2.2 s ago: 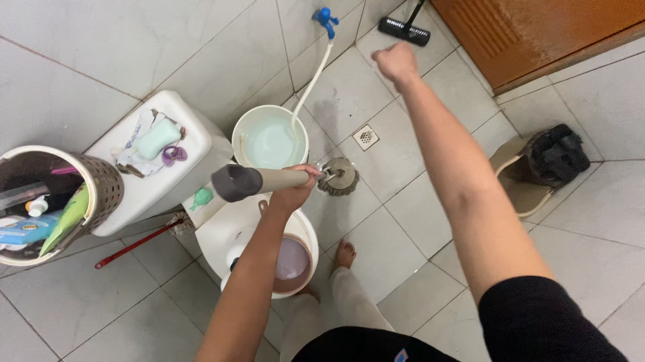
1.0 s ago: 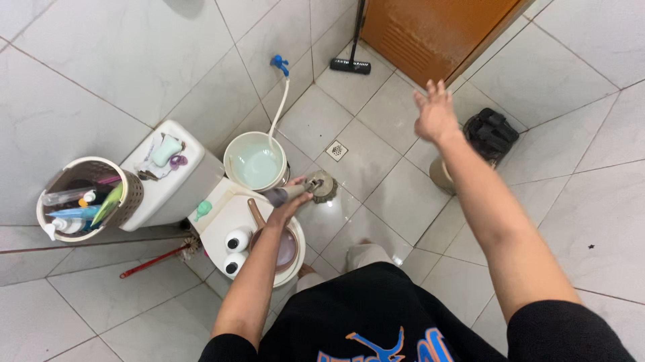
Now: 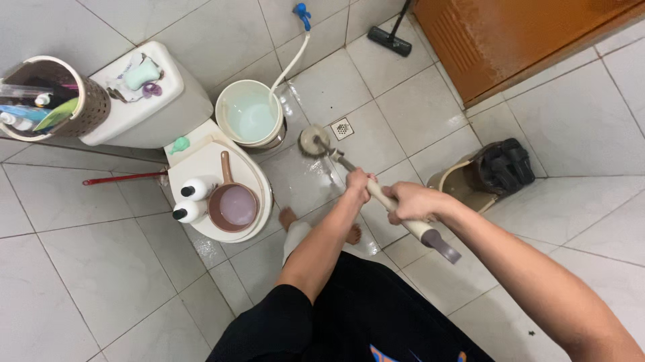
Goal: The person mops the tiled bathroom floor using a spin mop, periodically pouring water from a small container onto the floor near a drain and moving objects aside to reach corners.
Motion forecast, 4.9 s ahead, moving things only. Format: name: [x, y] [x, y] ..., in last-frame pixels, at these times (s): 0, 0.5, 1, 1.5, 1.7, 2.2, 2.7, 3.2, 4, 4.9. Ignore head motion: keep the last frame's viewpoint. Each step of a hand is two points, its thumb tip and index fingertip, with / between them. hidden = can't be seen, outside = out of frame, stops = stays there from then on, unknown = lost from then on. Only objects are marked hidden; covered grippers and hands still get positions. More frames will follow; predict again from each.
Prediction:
spin mop with beige and gray handle: [349, 166] [348, 139] [336, 115] [358, 138] [341, 132] [340, 131] [348, 140] [337, 123] [340, 107] [367, 116]
left hand: [360, 166]/[365, 170] [356, 147]/[364, 154] [352, 128]/[349, 129] [372, 152]/[365, 148] [349, 143]/[344, 142] [350, 142]/[351, 146] [357, 151]/[349, 151] [346, 138]/[333, 138] [348, 120]/[342, 123] [374, 129]/[363, 130]
right hand: [393, 222]/[386, 200] [381, 185]/[371, 154] [354, 138]/[357, 127] [391, 170]/[386, 148] [364, 166]/[359, 150] [362, 163]/[359, 146] [369, 184]/[368, 157] [361, 156]/[355, 134] [360, 138]/[356, 120] [397, 148]/[386, 129]

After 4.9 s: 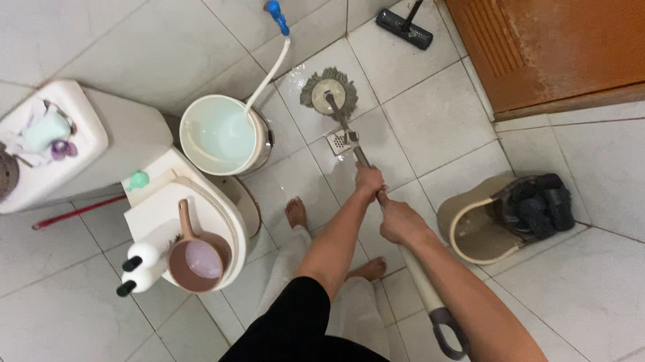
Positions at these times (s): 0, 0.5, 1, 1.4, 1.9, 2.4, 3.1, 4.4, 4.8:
spin mop with beige and gray handle: [362, 158] [363, 150] [384, 170] [361, 121] [399, 181] [375, 121] [411, 184] [435, 179] [406, 134]
left hand: [373, 166]/[360, 163] [374, 161]/[366, 158] [392, 180]/[382, 175] [369, 133]/[367, 134] [410, 190]/[392, 181] [384, 132]/[372, 124] [420, 193]/[402, 183] [452, 194]/[422, 182] [418, 148]/[390, 140]
right hand: [393, 223]/[383, 189] [387, 219]/[381, 182] [416, 244]/[405, 204] [383, 185]/[379, 148] [442, 263]/[427, 217] [410, 187]/[400, 148] [453, 264]/[439, 219] [491, 248]/[474, 216] [454, 190]/[439, 163]

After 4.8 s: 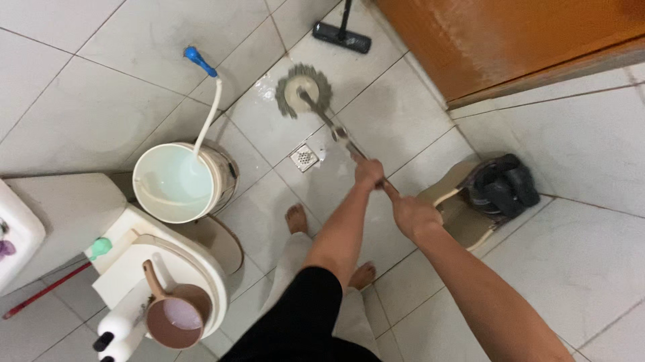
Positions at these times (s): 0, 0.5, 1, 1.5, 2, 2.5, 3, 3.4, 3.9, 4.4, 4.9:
spin mop with beige and gray handle: [356, 153] [349, 151] [392, 190] [339, 128] [377, 170] [394, 180] [339, 117] [356, 170] [376, 193] [325, 112] [298, 40]
left hand: [374, 161]/[347, 156] [366, 159]/[340, 152] [413, 200]/[383, 193] [361, 140]/[335, 132] [398, 184]/[370, 174] [414, 186]/[386, 180] [360, 132]/[353, 137] [373, 185]/[351, 174] [397, 205]/[368, 194] [351, 123]/[336, 126] [311, 57]/[306, 37]
right hand: [407, 207]/[390, 180] [399, 213]/[382, 185] [454, 258]/[432, 226] [387, 182]/[370, 158] [435, 237]/[415, 204] [453, 249]/[430, 214] [386, 176]/[367, 148] [402, 235]/[386, 200] [429, 262]/[408, 226] [370, 158]/[351, 129] [259, 40]/[269, 25]

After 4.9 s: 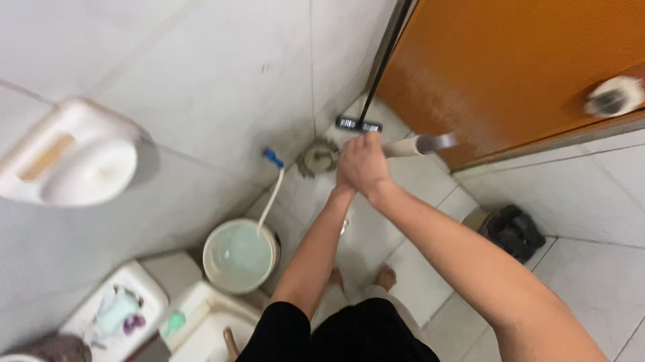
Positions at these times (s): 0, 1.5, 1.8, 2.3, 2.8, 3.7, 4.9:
spin mop with beige and gray handle: [368, 151] [381, 35] [379, 39] [417, 142] [442, 205] [567, 275] [601, 247]
black long-handled floor brush: [385, 60] outside outside [531, 95] outside outside outside
left hand: [372, 158]/[368, 146] outside outside/[380, 0] [446, 103]/[439, 110] [482, 165]/[469, 175] [613, 258]/[596, 257] outside/[631, 231]
right hand: [349, 156]/[354, 146] outside outside [560, 78]/[564, 78] outside outside outside

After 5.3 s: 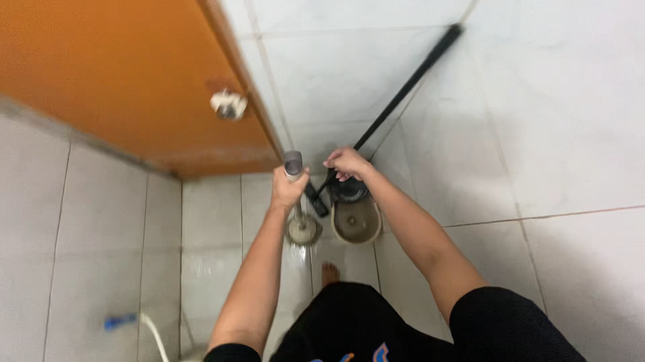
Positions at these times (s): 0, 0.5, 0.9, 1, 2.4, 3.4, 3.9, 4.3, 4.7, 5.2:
spin mop with beige and gray handle: [297, 204] [257, 272] [243, 346] outside outside outside outside [105, 354] [118, 309] [122, 311]
brown plastic water dipper: hidden outside outside outside outside outside [205, 315] [236, 226] [198, 209] [164, 191]
left hand: [307, 170]/[301, 177] [252, 261]/[252, 267] outside outside outside outside outside outside [91, 316]/[88, 322] [103, 317]/[103, 323]
right hand: [326, 163]/[332, 160] [262, 251]/[261, 253] [254, 334]/[246, 323] [250, 349]/[245, 339] outside outside [239, 300]/[255, 302] [259, 225]/[269, 227] [225, 209]/[231, 205] [191, 198]/[200, 188]

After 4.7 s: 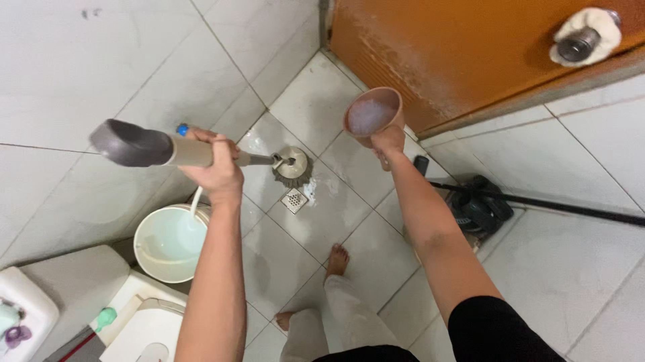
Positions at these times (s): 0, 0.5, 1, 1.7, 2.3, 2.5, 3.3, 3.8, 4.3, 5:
spin mop with beige and gray handle: [247, 159] [247, 164] [251, 162] [264, 163] [279, 173] [256, 201] [258, 320] [258, 346] [220, 339] [290, 217]
brown plastic water dipper: [374, 117] [368, 66] [374, 66] [430, 150] [447, 155] [423, 147] [170, 353] outside outside outside
left hand: [219, 142]/[212, 146] [226, 153]/[221, 159] [236, 148]/[230, 156] [244, 146]/[236, 151] [263, 158]/[257, 164] [226, 210]/[223, 217] outside/[260, 359] outside outside/[231, 354] [269, 298]/[279, 273]
right hand: [375, 132]/[379, 133] [356, 91]/[369, 87] [374, 84]/[378, 85] [420, 155]/[431, 146] [435, 168]/[447, 171] [418, 175]/[428, 179] [227, 311]/[221, 301] [224, 332]/[218, 329] [230, 272]/[228, 253] [282, 198]/[284, 200]

